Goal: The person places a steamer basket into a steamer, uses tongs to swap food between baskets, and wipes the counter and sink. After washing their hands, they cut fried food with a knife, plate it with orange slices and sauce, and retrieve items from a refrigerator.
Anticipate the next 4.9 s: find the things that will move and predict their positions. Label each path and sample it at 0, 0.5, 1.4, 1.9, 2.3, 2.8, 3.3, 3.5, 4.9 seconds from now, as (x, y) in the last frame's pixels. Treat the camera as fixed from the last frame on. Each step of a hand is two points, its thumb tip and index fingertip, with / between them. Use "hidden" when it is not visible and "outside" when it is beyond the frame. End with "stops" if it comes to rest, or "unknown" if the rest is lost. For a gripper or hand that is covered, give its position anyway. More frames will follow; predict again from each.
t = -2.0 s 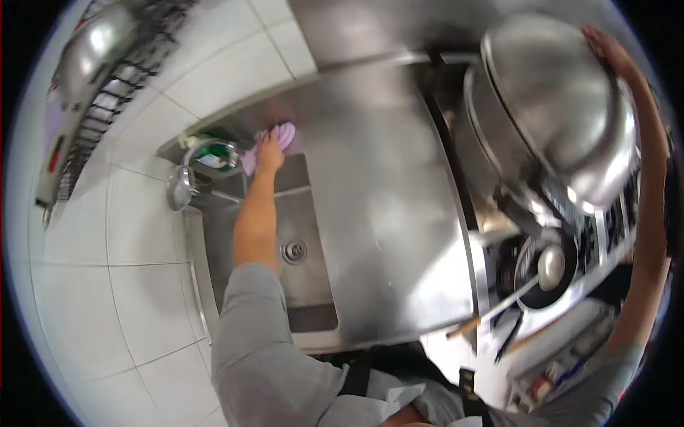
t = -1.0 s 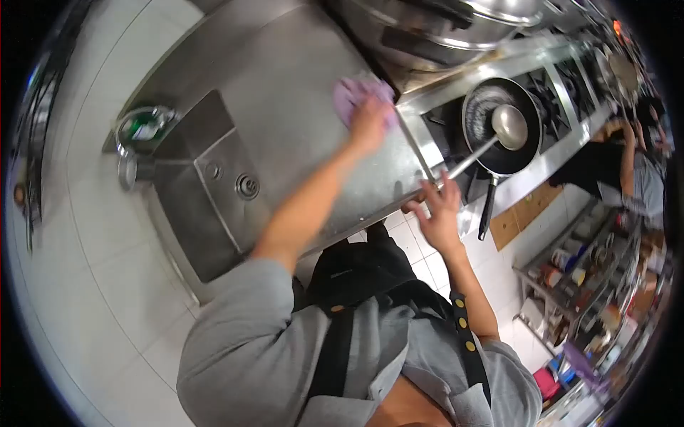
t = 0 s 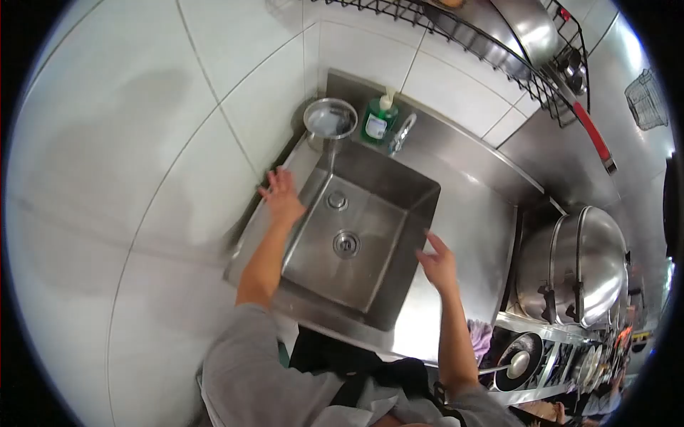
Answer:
pinkish-purple cleaning cloth: (480, 338) (480, 338) (480, 338) (480, 338) (479, 335) (467, 268) (478, 381) (473, 385) hidden
left hand: (299, 200)/(286, 168) (348, 135)/(342, 136) (392, 167)/(391, 170) (388, 137)/(391, 131) (324, 257)/(330, 250) (403, 256)/(413, 240) (457, 355)/(461, 350) (456, 359)/(456, 354) unknown
right hand: (419, 250)/(428, 230) (375, 155)/(376, 153) (383, 169)/(377, 167) (370, 300)/(374, 291) (468, 319)/(475, 324) (440, 282)/(451, 274) outside outside unknown

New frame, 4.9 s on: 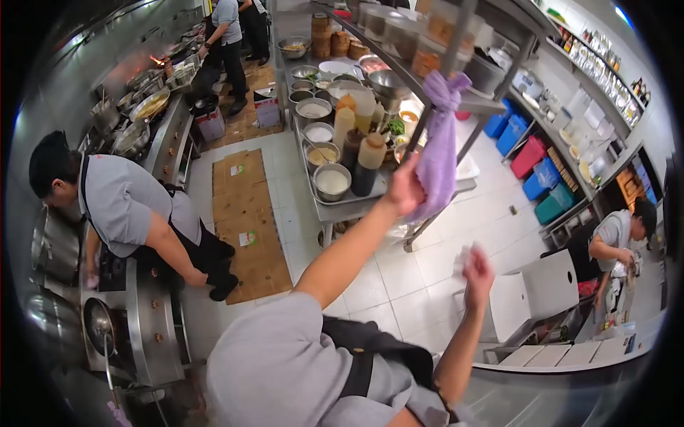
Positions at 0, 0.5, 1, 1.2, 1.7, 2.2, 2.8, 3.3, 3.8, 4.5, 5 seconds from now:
long knotted lavender towel: (439, 144) (447, 163) (413, 169) stops
blue-violet cleaning cloth: hidden hidden hidden hidden hidden (378, 53) (344, 63) (291, 67) (351, 58) (365, 61) (369, 62)
shallow steel bowl: (294, 47) (294, 47) (294, 47) (294, 47) (294, 47) (294, 47) (294, 47) (294, 47) (294, 47) (349, 46) (401, 51)
left hand: (423, 160)/(439, 160) (448, 158)/(453, 152) (454, 248)/(448, 253) (497, 171)/(492, 172) (474, 111)/(469, 111) (357, 37)/(355, 37) (353, 35)/(353, 38) (396, 40)/(396, 42) (308, 48)/(304, 53) (310, 34)/(306, 36) (420, 60)/(420, 62)
right hand: (463, 259)/(470, 244) (466, 164)/(455, 142) (542, 196)/(539, 195) (520, 171)/(518, 167) (501, 140)/(496, 138) (457, 106)/(455, 108) (343, 65)/(338, 64) (293, 66)/(287, 67) (359, 63)/(352, 60) (374, 65)/(367, 64) (370, 68)/(363, 64)

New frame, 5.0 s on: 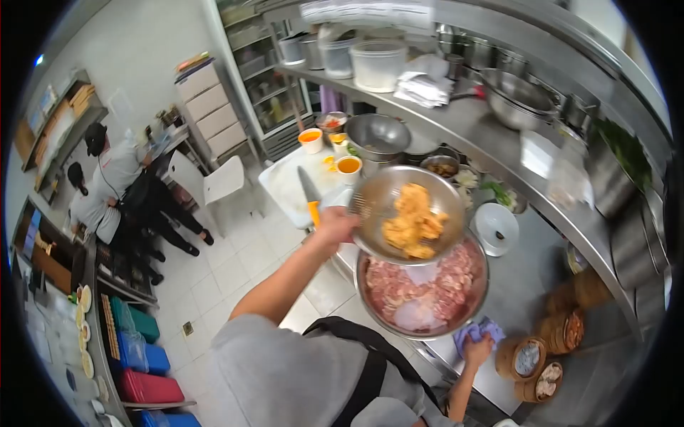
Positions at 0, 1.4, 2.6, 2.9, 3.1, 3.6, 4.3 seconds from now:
shallow steel bowl: (407, 215) (258, 153) hidden hidden hidden hidden hidden
orange-handled knife: (310, 196) (310, 196) (310, 196) (310, 196) (310, 196) (318, 201) (342, 234)
small fried food strip: hidden (301, 201) (301, 201) (301, 201) (301, 201) (303, 201) (315, 204)
left hand: (358, 213)/(356, 217) (237, 167)/(235, 170) (535, 312)/(537, 315) (332, 282)/(335, 287) (299, 292)/(299, 296) (294, 200)/(298, 190) (310, 202)/(311, 194)
right hand: (467, 335)/(483, 332) (469, 331)/(486, 329) (468, 334)/(482, 331) (483, 278)/(496, 261) (346, 227)/(349, 209) (309, 216)/(320, 206) (318, 259)/(328, 261)

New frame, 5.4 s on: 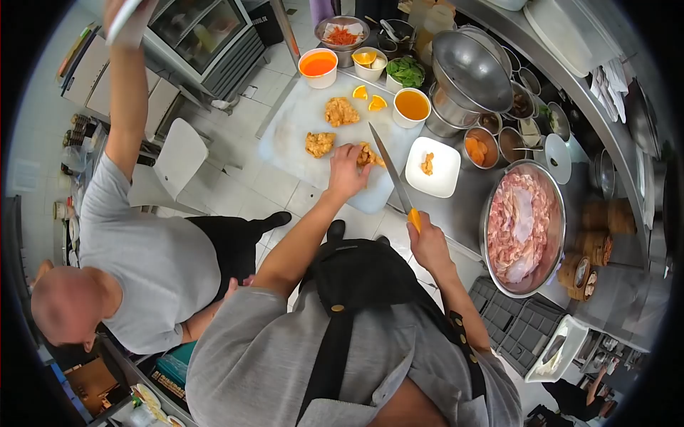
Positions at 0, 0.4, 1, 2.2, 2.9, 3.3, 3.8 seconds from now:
orange-handled knife: (398, 184) (393, 181) (386, 176) (381, 184) (368, 175) (357, 170) (360, 164)
irregular fried food piece: (369, 156) (367, 155) (368, 158) (349, 154) (352, 153) (354, 151) (355, 146)
left hand: (369, 165)/(361, 145) (372, 163)/(362, 145) (363, 166)/(353, 149) (345, 159)/(340, 141) (345, 160)/(341, 146) stops
right hand: (410, 223)/(419, 213) (404, 212)/(415, 205) (402, 210)/(410, 203) (403, 217)/(412, 209) (390, 210)/(399, 201) (372, 199)/(381, 192) (381, 197)/(389, 187)

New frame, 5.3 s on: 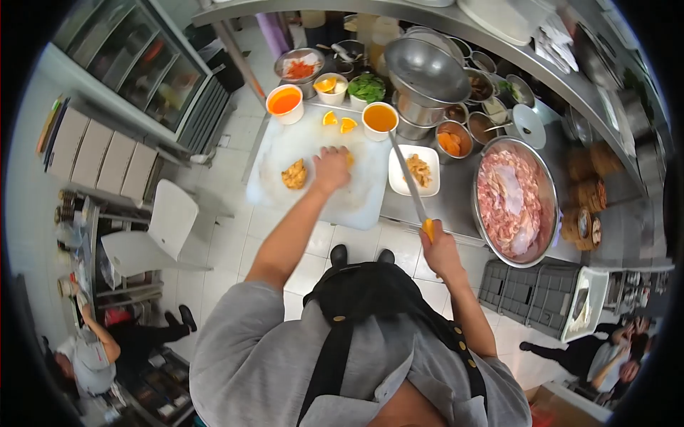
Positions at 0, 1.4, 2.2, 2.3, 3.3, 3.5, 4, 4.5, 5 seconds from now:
orange-handled knife: (411, 189) (365, 184) (337, 159) (337, 163) (336, 165) (348, 181) (338, 179) (346, 178) (341, 187)
large fried food piece: (344, 160) (341, 177) (342, 172) stops
left hand: (343, 171)/(340, 148) (335, 182)/(330, 163) (333, 181)/(325, 163) (332, 181)/(323, 163) (336, 187)/(323, 165) (336, 187)/(322, 165) (335, 185)/(319, 164) (331, 184)/(325, 167) (329, 183)/(322, 172)
right hand: (422, 230)/(433, 222) (382, 211)/(388, 197) (357, 192)/(365, 181) (360, 195)/(369, 184) (356, 193)/(363, 181) (369, 213)/(377, 200) (362, 206)/(368, 194) (372, 202)/(376, 190) (367, 216)/(375, 205)

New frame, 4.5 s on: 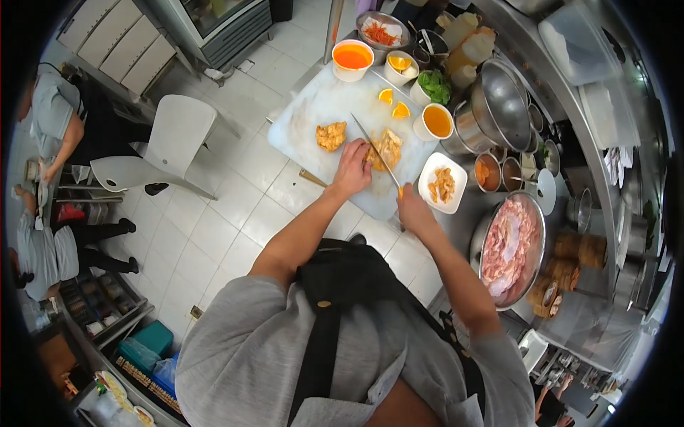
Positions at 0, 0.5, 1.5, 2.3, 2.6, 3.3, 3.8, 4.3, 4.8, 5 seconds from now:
orange-handled knife: (383, 162) (378, 170) (385, 167) (406, 178) (400, 203) (445, 236) (454, 234) (458, 234) (466, 236) (470, 230)
large fried food piece: (384, 151) (384, 151) (384, 152) (384, 151) (388, 146) (462, 187) stops
left hand: (366, 162)/(369, 143) (365, 160)/(365, 147) (360, 163)/(360, 152) (384, 154)/(374, 134) (402, 156)/(396, 132) (459, 188)/(460, 169) (368, 169)/(374, 157) (423, 161)/(427, 163) (449, 200)/(470, 187) (407, 182)/(422, 166)
right hand: (398, 196)/(406, 187) (392, 210)/(403, 202) (393, 209)/(404, 200) (411, 212)/(421, 203) (395, 225)/(397, 227) (437, 257)/(432, 261) (449, 267)/(456, 267) (448, 265)/(455, 264) (459, 258)/(460, 260) (457, 258)/(457, 260)

